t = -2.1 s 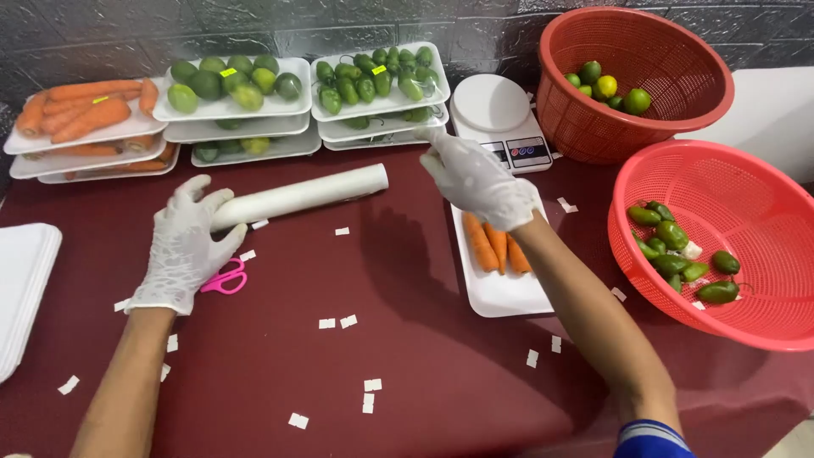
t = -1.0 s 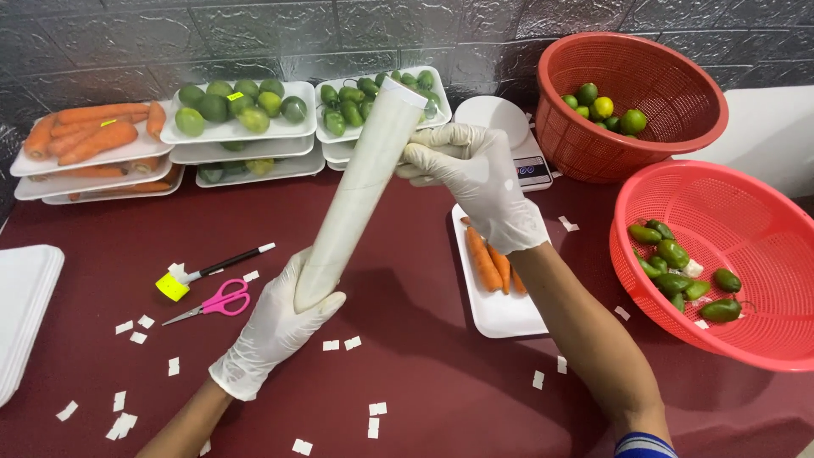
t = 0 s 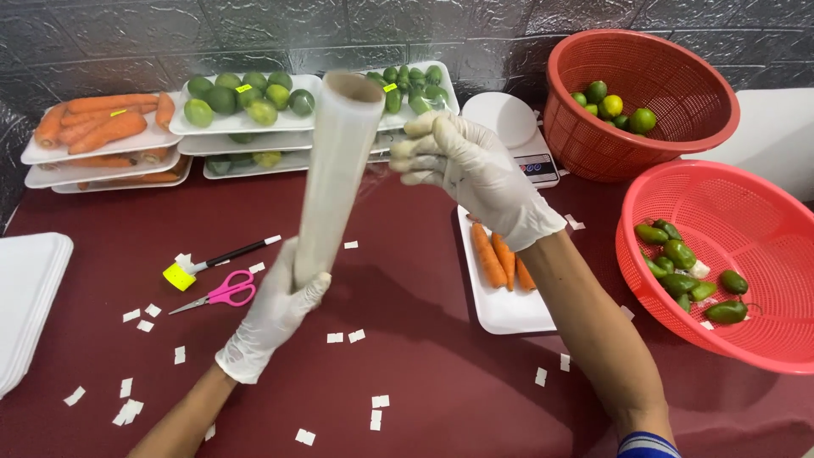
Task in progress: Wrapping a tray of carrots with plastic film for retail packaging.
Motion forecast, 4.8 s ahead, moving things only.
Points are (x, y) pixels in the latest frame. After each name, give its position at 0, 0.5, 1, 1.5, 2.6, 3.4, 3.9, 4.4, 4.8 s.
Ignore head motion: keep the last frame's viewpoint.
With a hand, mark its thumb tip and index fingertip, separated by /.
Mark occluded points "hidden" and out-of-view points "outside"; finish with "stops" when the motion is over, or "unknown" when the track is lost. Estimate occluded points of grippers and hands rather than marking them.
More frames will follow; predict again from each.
roll of clear plastic film: (333, 182) (361, 350) (340, 286) (338, 271) (333, 268) (333, 280) (323, 270) (322, 268) (319, 264)
left hand: (330, 272)/(320, 243) (329, 289)/(329, 259) (322, 275)/(316, 217) (343, 298)/(320, 228) (335, 294)/(314, 233) (322, 302)/(324, 240) (322, 291)/(315, 227) (320, 284)/(311, 226) (320, 280)/(308, 221)
right hand: (434, 120)/(408, 128) (350, 202)/(337, 227) (332, 208)/(335, 183) (376, 154)/(370, 166) (382, 152)/(365, 165) (399, 149)/(397, 158) (353, 188)/(351, 204) (358, 191)/(357, 199) (346, 216)/(347, 223)

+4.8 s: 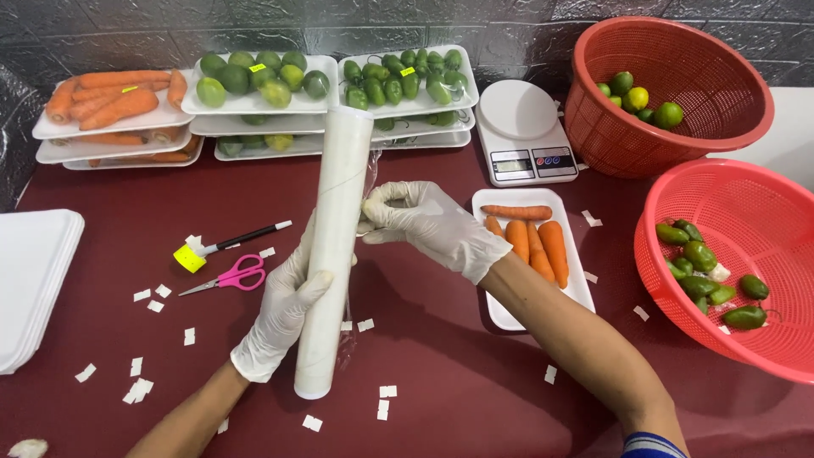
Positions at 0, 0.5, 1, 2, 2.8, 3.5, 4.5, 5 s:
roll of clear plastic film: (332, 253) (336, 258) (335, 258) (337, 248) (340, 250) (339, 245) (322, 245) (313, 238)
left hand: (333, 269)/(322, 208) (332, 271)/(335, 232) (333, 271)/(338, 235) (341, 273)/(352, 225) (334, 278)/(338, 222) (335, 271)/(333, 211) (309, 270)/(324, 220) (325, 273)/(322, 226)
right hand: (361, 205)/(362, 212) (332, 242)/(341, 220) (329, 247)/(335, 221) (346, 242)/(339, 215) (327, 268)/(326, 211) (354, 208)/(354, 194) (344, 242)/(344, 195) (344, 229)/(350, 188)

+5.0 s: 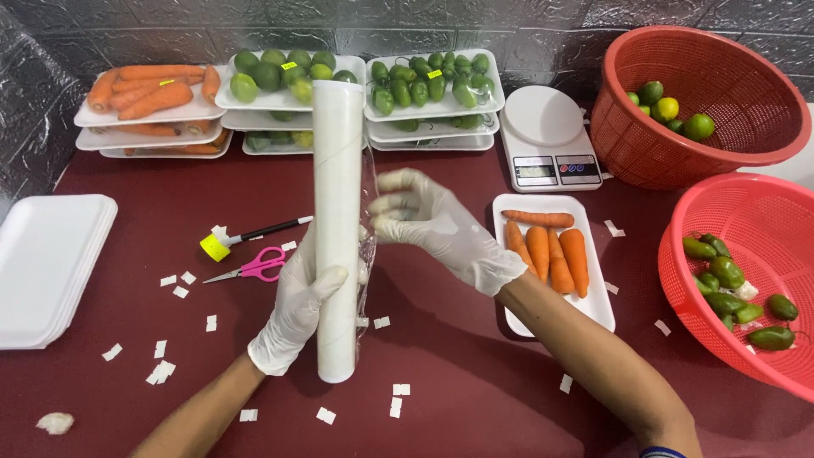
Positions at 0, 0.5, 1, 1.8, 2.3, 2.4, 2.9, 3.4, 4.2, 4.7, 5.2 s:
roll of clear plastic film: (337, 234) (317, 216) (307, 205) (277, 194) (345, 233) (355, 240) (363, 246) stops
left hand: (347, 270)/(346, 223) (322, 250)/(295, 191) (300, 227)/(295, 178) (270, 215)/(262, 170) (331, 252)/(338, 204) (337, 257)/(347, 207) (346, 265)/(357, 215) (352, 267)/(358, 214) (351, 269)/(362, 219) (353, 269)/(363, 218) (372, 286)/(368, 219)
right hand: (369, 227)/(376, 187) (349, 256)/(360, 254) (343, 295)/(343, 264) (365, 296)/(367, 285) (420, 156)/(390, 169) (442, 139)/(399, 150) (430, 157)/(409, 169) (441, 146)/(410, 175) (439, 147)/(410, 172) (428, 151)/(411, 170) (451, 147)/(444, 161)

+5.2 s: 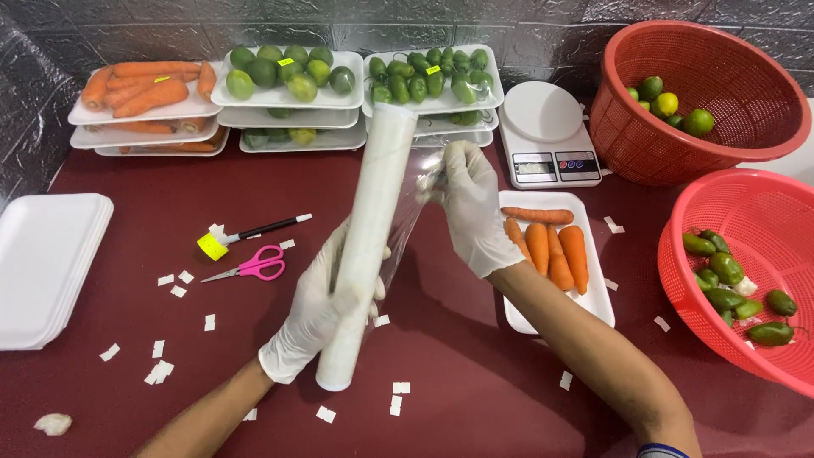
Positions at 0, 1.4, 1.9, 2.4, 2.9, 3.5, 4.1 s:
roll of clear plastic film: (365, 248) (316, 220) (316, 215) (308, 228) (293, 229) (312, 251) (320, 258)
left hand: (371, 285)/(367, 217) (340, 261)/(332, 218) (312, 223)/(331, 216) (335, 237)/(315, 213) (310, 224)/(307, 212) (340, 248)/(330, 231) (327, 250)/(337, 225)
right hand: (450, 144)/(443, 158) (368, 207)/(369, 227) (398, 192)/(394, 203) (395, 186)/(395, 198) (414, 176)/(413, 190) (475, 198)/(473, 210) (488, 218)/(485, 231)

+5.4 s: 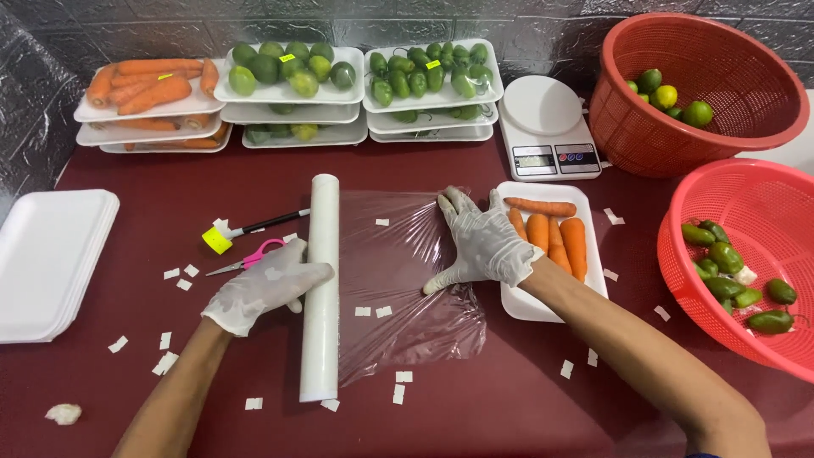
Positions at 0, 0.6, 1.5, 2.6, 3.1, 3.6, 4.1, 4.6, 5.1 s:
roll of clear plastic film: (322, 285) (314, 286) (306, 286) stops
left hand: (333, 279)/(315, 268) (316, 268)/(334, 255) (325, 300)/(329, 247) (401, 208)/(405, 196) (447, 190)/(440, 191) (447, 180)/(437, 183) (438, 184)/(456, 193) (449, 197)/(462, 182) (448, 198)/(465, 181)
right hand: (426, 297)/(441, 196) (425, 297)/(437, 195) (422, 302)/(433, 198) (469, 336)/(467, 315) (508, 336)/(490, 346) (524, 342)/(500, 354) (514, 351)/(480, 353) (504, 361)/(481, 357) (515, 446)/(492, 376)

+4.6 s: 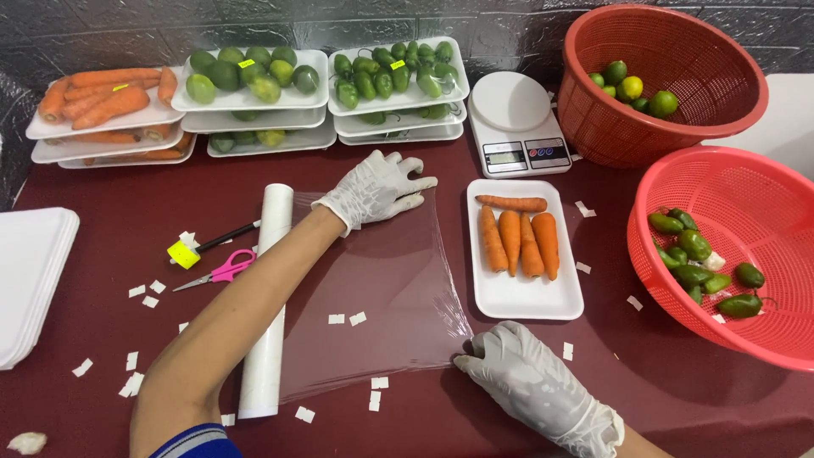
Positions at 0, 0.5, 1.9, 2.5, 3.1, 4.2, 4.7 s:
unwrapped white tray of carrots: (523, 246) (523, 246) (523, 246) (523, 246) (518, 247) (494, 247) (436, 254)
left hand: (422, 196)/(434, 180) (421, 197)/(437, 180) (419, 191)/(436, 176) (410, 168)/(427, 156) (458, 181)/(465, 171) (439, 190)/(450, 190) (380, 195)/(389, 194)
right hand: (481, 359)/(457, 356) (496, 443)/(470, 374) (421, 384)/(415, 302) (479, 341)/(482, 285) (577, 332)/(572, 309) (553, 318)/(537, 307) (498, 322)/(475, 318)

